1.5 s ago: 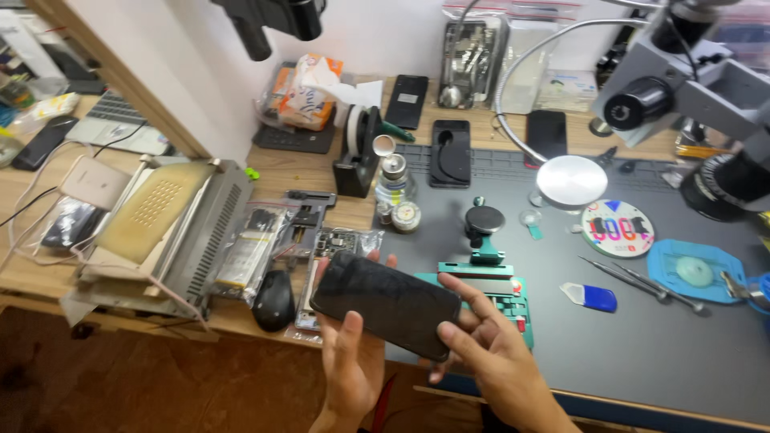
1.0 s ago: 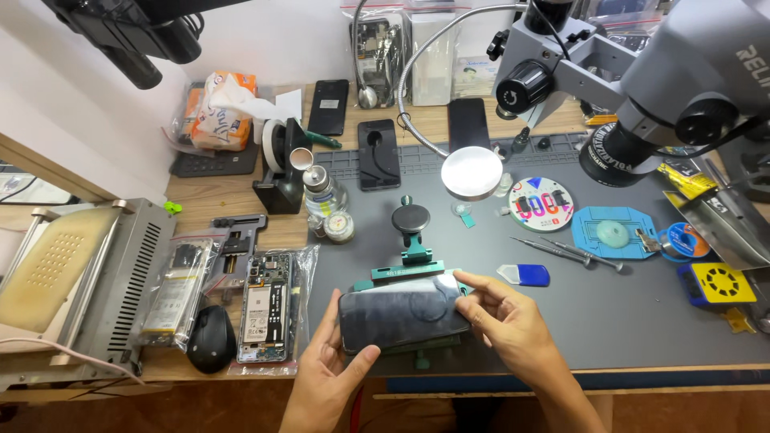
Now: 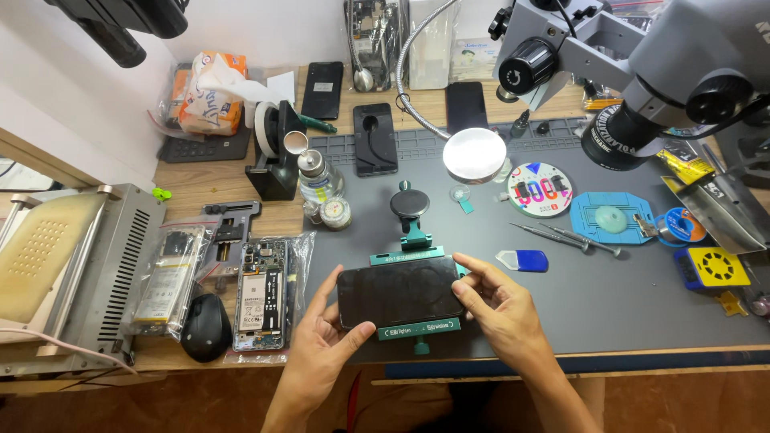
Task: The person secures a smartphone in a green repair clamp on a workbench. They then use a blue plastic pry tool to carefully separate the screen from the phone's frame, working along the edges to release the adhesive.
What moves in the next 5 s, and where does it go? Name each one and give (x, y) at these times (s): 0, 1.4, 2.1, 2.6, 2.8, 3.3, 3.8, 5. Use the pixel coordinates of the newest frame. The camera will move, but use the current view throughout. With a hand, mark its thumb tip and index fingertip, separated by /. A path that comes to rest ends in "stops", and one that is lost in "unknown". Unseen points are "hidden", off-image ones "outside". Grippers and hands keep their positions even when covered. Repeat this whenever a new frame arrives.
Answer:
left hand: (370, 325)/(339, 266) (366, 328)/(345, 270) (365, 327)/(342, 267) (355, 315)/(333, 274) (398, 348)/(411, 327) (417, 339)/(426, 305) (406, 359)/(426, 306) (403, 355)/(428, 309)
right hand: (458, 287)/(452, 257) (426, 347)/(412, 355) (430, 345)/(404, 357) (418, 346)/(423, 357) (431, 342)/(397, 355) (412, 342)/(411, 348) (411, 348)/(431, 368) (411, 347)/(429, 369)

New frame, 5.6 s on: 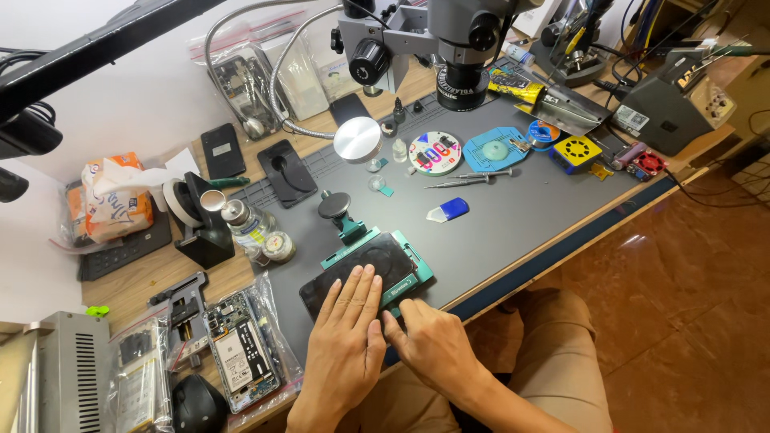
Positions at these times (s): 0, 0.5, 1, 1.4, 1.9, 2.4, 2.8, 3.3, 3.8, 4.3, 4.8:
left hand: (374, 322)/(379, 277) (385, 324)/(384, 291) (388, 316)/(415, 307) (396, 312)/(416, 315) (396, 302)/(415, 313) (389, 311)/(419, 303) (390, 304)/(410, 311) (395, 314)/(389, 320) (395, 301)/(385, 299) stops
right hand: (386, 317)/(410, 328) (416, 301)/(389, 351) (395, 208)/(383, 214) (339, 207)/(359, 206) (333, 199)/(323, 202) (392, 249)/(357, 245) (387, 249)/(387, 258) (414, 239)/(368, 266) (413, 223)/(394, 233) (441, 226)/(427, 223) (444, 230)/(428, 224)

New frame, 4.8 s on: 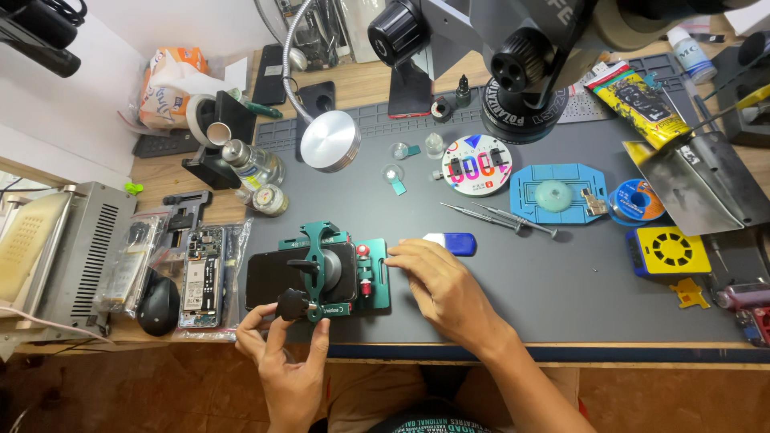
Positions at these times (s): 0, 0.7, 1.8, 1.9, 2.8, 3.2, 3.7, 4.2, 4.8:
green repair clamp: (326, 275) (314, 276) (312, 275) (310, 275) (308, 275) (316, 274) (319, 275) (319, 275) (322, 280)
left hand: (324, 323)/(311, 312) (315, 319)/(309, 318) (299, 304)/(285, 247) (301, 298)/(286, 246) (300, 296)/(292, 247) (305, 297)/(289, 243) (304, 295)/(295, 248) (301, 300)/(296, 251) (294, 311)/(295, 285)
right hand: (409, 274)/(389, 261) (292, 276)/(290, 257) (321, 258)/(309, 258) (308, 266)/(303, 261) (283, 266)/(296, 248) (300, 231)/(307, 226) (302, 228)/(310, 230) (306, 228)/(313, 233) (392, 271)/(385, 268)

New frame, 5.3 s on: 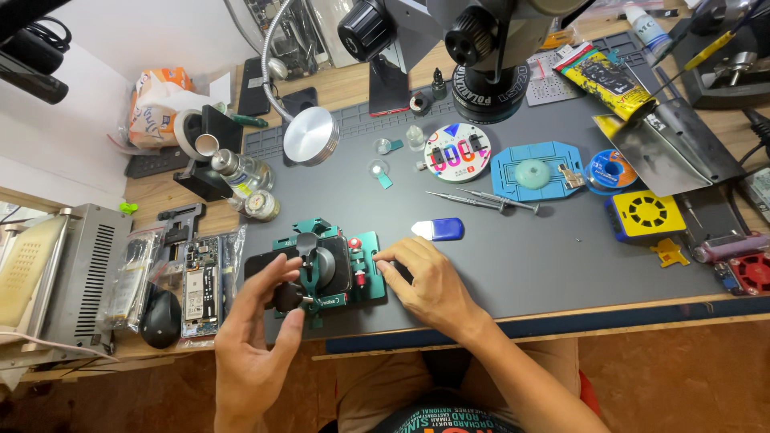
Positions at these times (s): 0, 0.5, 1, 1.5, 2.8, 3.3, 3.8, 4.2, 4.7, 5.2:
green repair clamp: (322, 268) (321, 266) (312, 273) (304, 275) (302, 274) (296, 276) (298, 275) (304, 273) (312, 269) (309, 275)
left hand: (294, 309)/(284, 258) (313, 307)/(280, 273) (316, 308)/(306, 288) (295, 306)/(303, 292) (315, 301)/(292, 289) (308, 303)/(298, 310) (310, 301)/(292, 312) (312, 299)/(292, 317) (320, 294)/(299, 311) (321, 297)/(299, 307)
right hand: (381, 265)/(381, 265) (381, 265)/(379, 265) (289, 265)/(301, 229) (290, 274)/(277, 259) (286, 264)/(276, 255) (289, 270)/(281, 263) (290, 268)/(281, 261) (286, 268)/(294, 263) (280, 272)/(294, 261) (286, 232)/(296, 224)

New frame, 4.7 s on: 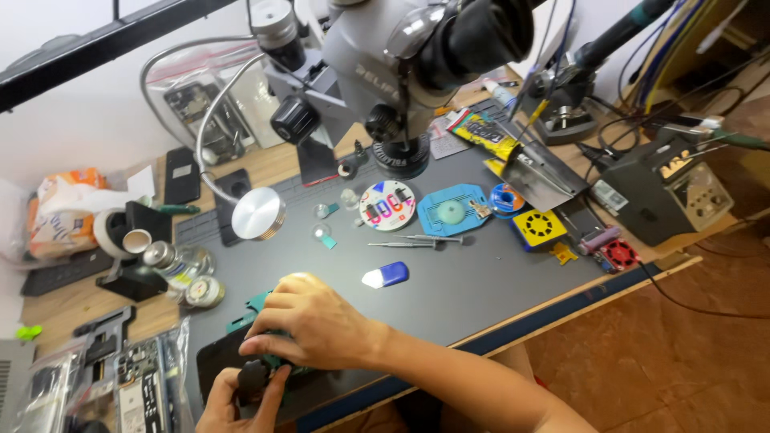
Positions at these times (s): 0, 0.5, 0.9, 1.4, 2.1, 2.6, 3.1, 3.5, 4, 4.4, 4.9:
green repair clamp: (274, 344) (273, 351) (266, 354) (247, 368) (272, 360) (283, 354) (288, 345) (295, 338) (292, 335) (287, 337) (286, 339)
left hand: (285, 369)/(265, 395) (287, 371)/(266, 389) (281, 379)/(264, 400) (284, 375)/(266, 398) (248, 395)/(217, 387) (277, 390)/(223, 359) (268, 394)/(254, 349) (289, 377)/(250, 342) (284, 377)/(250, 344) (274, 386)/(261, 350) (274, 383)/(255, 358)
right hand: (246, 353)/(256, 340) (241, 313)/(249, 304) (242, 312)/(248, 304) (229, 397)/(205, 378) (268, 391)/(286, 366) (275, 381)/(291, 378) (335, 292)/(333, 291) (366, 294)/(367, 296) stops

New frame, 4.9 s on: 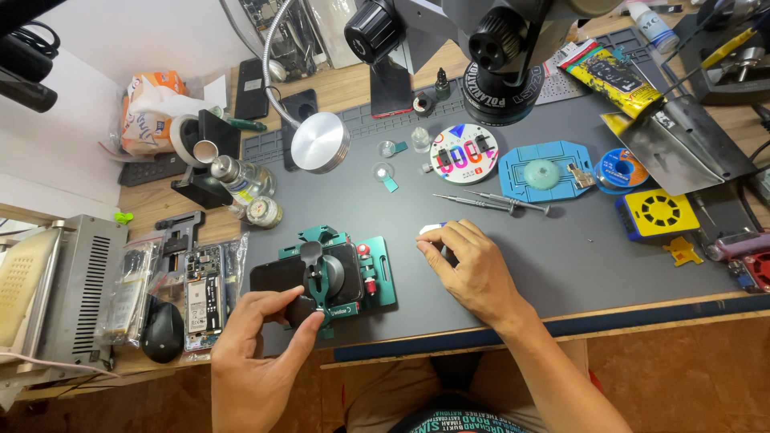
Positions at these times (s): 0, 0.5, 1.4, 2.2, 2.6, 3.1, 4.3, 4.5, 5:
black smartphone: (306, 283) (306, 283) (306, 283) (306, 283) (306, 283) (306, 283) (306, 285) (314, 268) (321, 258)
blue pry tool: (438, 233) (438, 233) (438, 233) (438, 233) (445, 232) (434, 245) (393, 243) (412, 259) (430, 287)
left hand: (314, 319)/(300, 290) (324, 314)/(294, 302) (330, 326)/(294, 297) (303, 328)/(312, 280) (314, 321)/(302, 291) (311, 323)/(315, 286) (270, 346)/(268, 304) (273, 316)/(278, 270) (300, 323)/(269, 277)
right hand: (423, 247)/(425, 248) (422, 247)/(426, 248) (423, 246)/(424, 246) (424, 244)/(424, 243) (433, 239)/(445, 221) (421, 243)/(414, 239) (397, 234)/(385, 235) (419, 253)/(400, 248) (435, 285)/(433, 280)

